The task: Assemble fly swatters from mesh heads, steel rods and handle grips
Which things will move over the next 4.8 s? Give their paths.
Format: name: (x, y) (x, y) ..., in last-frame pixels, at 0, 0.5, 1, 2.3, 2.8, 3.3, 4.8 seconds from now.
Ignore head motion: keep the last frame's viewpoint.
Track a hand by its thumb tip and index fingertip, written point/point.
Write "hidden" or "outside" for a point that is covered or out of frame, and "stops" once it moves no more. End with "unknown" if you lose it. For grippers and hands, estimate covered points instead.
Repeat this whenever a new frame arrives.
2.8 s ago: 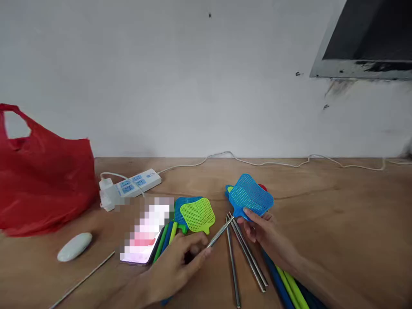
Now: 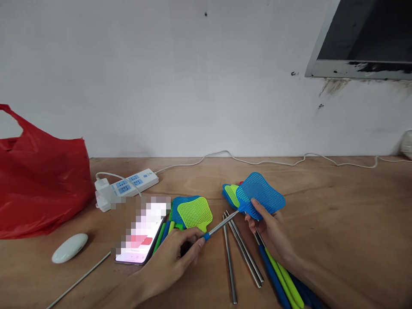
blue mesh swatter head: (260, 196) (252, 179) (210, 189) (181, 201) (183, 210) (203, 212) (246, 191)
steel rod with blue grip: (209, 233) (235, 245) (253, 241) (253, 259) (258, 270) (256, 257) (272, 237)
left hand: (207, 239)/(204, 253) (205, 237)/(207, 247) (185, 229)/(195, 221) (198, 220)/(204, 230) (203, 235)/(206, 244) (188, 206)/(191, 191) (180, 211)/(180, 212)
right hand: (252, 200)/(251, 208) (243, 210)/(238, 218) (236, 219)/(227, 221) (259, 267)/(253, 259) (259, 279)/(251, 268) (248, 255)/(244, 247) (264, 220)/(258, 219)

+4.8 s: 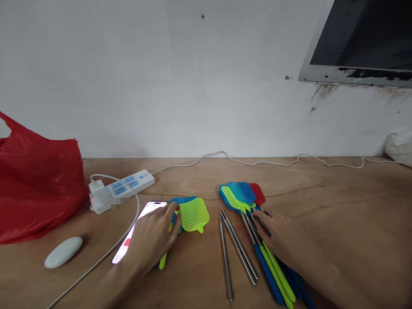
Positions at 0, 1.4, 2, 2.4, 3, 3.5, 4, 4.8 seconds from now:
lime mesh swatter head: (194, 215) (194, 215) (194, 215) (194, 215) (194, 215) (198, 222) (197, 220) (193, 216)
lime handle grip: (165, 252) (200, 243) (200, 239) (199, 240) (235, 240) (238, 248) hidden hidden
steel rod: (225, 257) (235, 221) (237, 218) (234, 230) (258, 214) (246, 208) (235, 221) (230, 228)
left hand: (178, 213)/(177, 214) (203, 252)/(200, 254) (202, 249)/(200, 248) (206, 253)/(198, 256) (195, 234)/(196, 226) (198, 239)/(193, 219) (199, 237)/(189, 223) (195, 228)/(186, 212)
right hand: (259, 219)/(254, 219) (240, 211)/(234, 219) (243, 207)/(235, 213) (228, 234)/(220, 238) (252, 216)/(245, 224) (238, 222)/(230, 229) (243, 227)/(229, 214) (242, 232)/(228, 222)

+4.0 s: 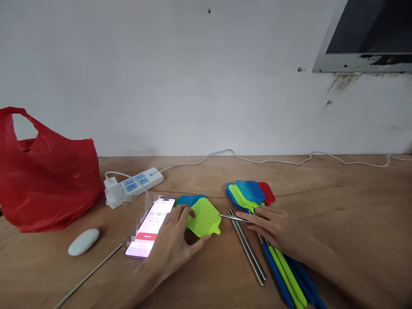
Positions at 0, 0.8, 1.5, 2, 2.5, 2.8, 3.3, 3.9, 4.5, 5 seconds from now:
lime mesh swatter head: (204, 217) (200, 213) (197, 212) (201, 214) (183, 222) (177, 229) (165, 243) (201, 218) (243, 186) (250, 192)
lime handle grip: hidden hidden hidden hidden (265, 248) (268, 247) (273, 245) (279, 243) (277, 247) hidden
steel rod: (242, 220) (237, 226) (242, 225) (243, 227) (238, 239) (237, 242) (233, 251) (250, 233) (264, 210) hidden
left hand: (206, 234)/(196, 220) (202, 225)/(193, 209) (197, 218)/(186, 194) (199, 222)/(190, 195) (212, 236)/(220, 235) (210, 235)/(212, 244) (206, 247)/(208, 254) (185, 225)/(184, 205) (189, 214)/(191, 209) (178, 215)/(169, 226)
right hand: (251, 226)/(236, 212) (249, 231)/(234, 220) (251, 231)/(237, 218) (250, 231)/(237, 223) (246, 241)/(236, 238) (246, 242)/(239, 242) (252, 249)/(244, 251) (259, 236)/(250, 233) (273, 218)/(261, 218) (257, 216)/(260, 220)

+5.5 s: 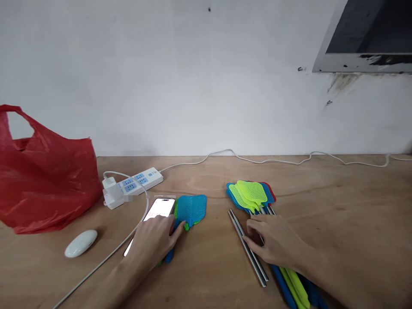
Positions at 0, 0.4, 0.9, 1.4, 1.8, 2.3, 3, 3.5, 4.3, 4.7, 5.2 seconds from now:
blue mesh swatter head: (192, 209) (192, 209) (192, 209) (192, 209) (192, 209) (192, 209) (192, 209) (192, 209) (200, 226) (203, 238) (200, 226)
blue handle grip: (170, 252) (184, 241) (198, 241) (202, 245) (202, 245) (202, 245) (209, 248) (259, 221) (259, 223) (270, 238) hidden
steel rod: (250, 245) (253, 246) (256, 242) (260, 220) (255, 227) (244, 227) (242, 230) (296, 205) (274, 190) (265, 195) (242, 225)
left hand: (181, 221)/(169, 234) (190, 232)/(180, 245) (202, 241)/(197, 250) (205, 249)/(205, 251) (205, 248)/(210, 244) (205, 248)/(208, 246) (208, 248)/(210, 244) (199, 235)/(202, 237) (197, 230)/(199, 218) (208, 262)/(203, 223) (204, 242)/(198, 211)
right hand: (247, 235)/(254, 240) (252, 240)/(257, 243) (249, 233)/(257, 239) (256, 209)/(247, 219) (250, 215)/(254, 225) (255, 213)/(243, 217) (246, 226)/(239, 226) (278, 206)/(272, 204) (260, 209)/(252, 208) (262, 211)/(253, 205) (257, 229)/(246, 223)

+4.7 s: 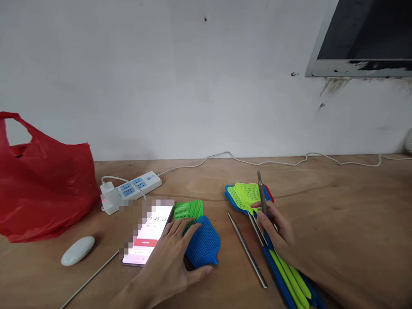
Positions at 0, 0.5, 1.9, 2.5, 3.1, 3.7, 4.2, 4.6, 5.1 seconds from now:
blue mesh swatter head: (202, 241) (199, 229) (193, 220) (204, 190) (249, 170) (260, 183) (290, 200) (284, 207) (313, 201)
blue handle grip: (268, 239) hidden hidden (274, 225) (271, 264) (270, 273) (214, 242) (208, 246) (208, 245)
steel rod: (263, 197) (240, 227) (239, 227) (247, 210) (258, 209) (263, 224) (243, 225) (238, 228) (239, 227)
left hand: (208, 266)/(203, 226) (203, 246)/(197, 215) (192, 224)/(177, 198) (188, 220)/(184, 199) (196, 235)/(199, 238) (199, 239)/(202, 245) (214, 260)/(214, 254) (207, 250)/(207, 256) (204, 248)/(204, 256)
right hand: (260, 213)/(251, 207) (255, 231)/(245, 225) (253, 233)/(242, 226) (259, 221)/(254, 215) (258, 221)/(253, 221) (259, 211)/(256, 215) (268, 205)/(247, 219) (260, 213)/(244, 215) (287, 196)/(279, 200)

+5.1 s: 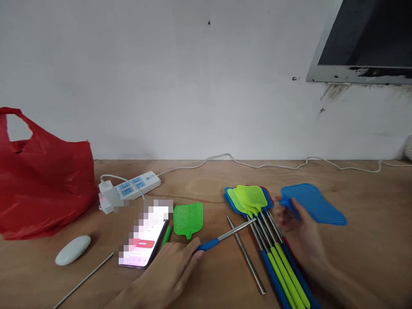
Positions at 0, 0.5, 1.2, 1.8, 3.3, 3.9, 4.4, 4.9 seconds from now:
blue mesh swatter head: (312, 204) (279, 203) (282, 204) (279, 203) (254, 196) (251, 197) stops
blue handle grip: (205, 247) (206, 244) (207, 244) (207, 246) (281, 272) hidden hidden hidden
steel rod: (237, 229) (237, 226) (237, 227) (238, 228) (265, 231) hidden hidden hidden
green handle grip: (167, 236) (167, 236) (167, 236) (167, 236) hidden (169, 268) (194, 248) (204, 251)
steel rod: (246, 254) (246, 254) (246, 254) (246, 254) (246, 254) (246, 254) (254, 260) (255, 240)
left hand: (202, 250)/(201, 259) (202, 251)/(202, 256) (203, 252)/(202, 254) (204, 255)/(204, 252) (182, 230)/(177, 240) (184, 235)/(177, 247) (193, 257)/(189, 263) (202, 254)/(196, 258)
right hand: (287, 199)/(279, 203) (262, 208)/(254, 214) (265, 207)/(255, 210) (266, 208)/(256, 212) (257, 213)/(265, 223) (245, 250)/(238, 245) (250, 249)/(248, 246) (252, 234)/(251, 218)

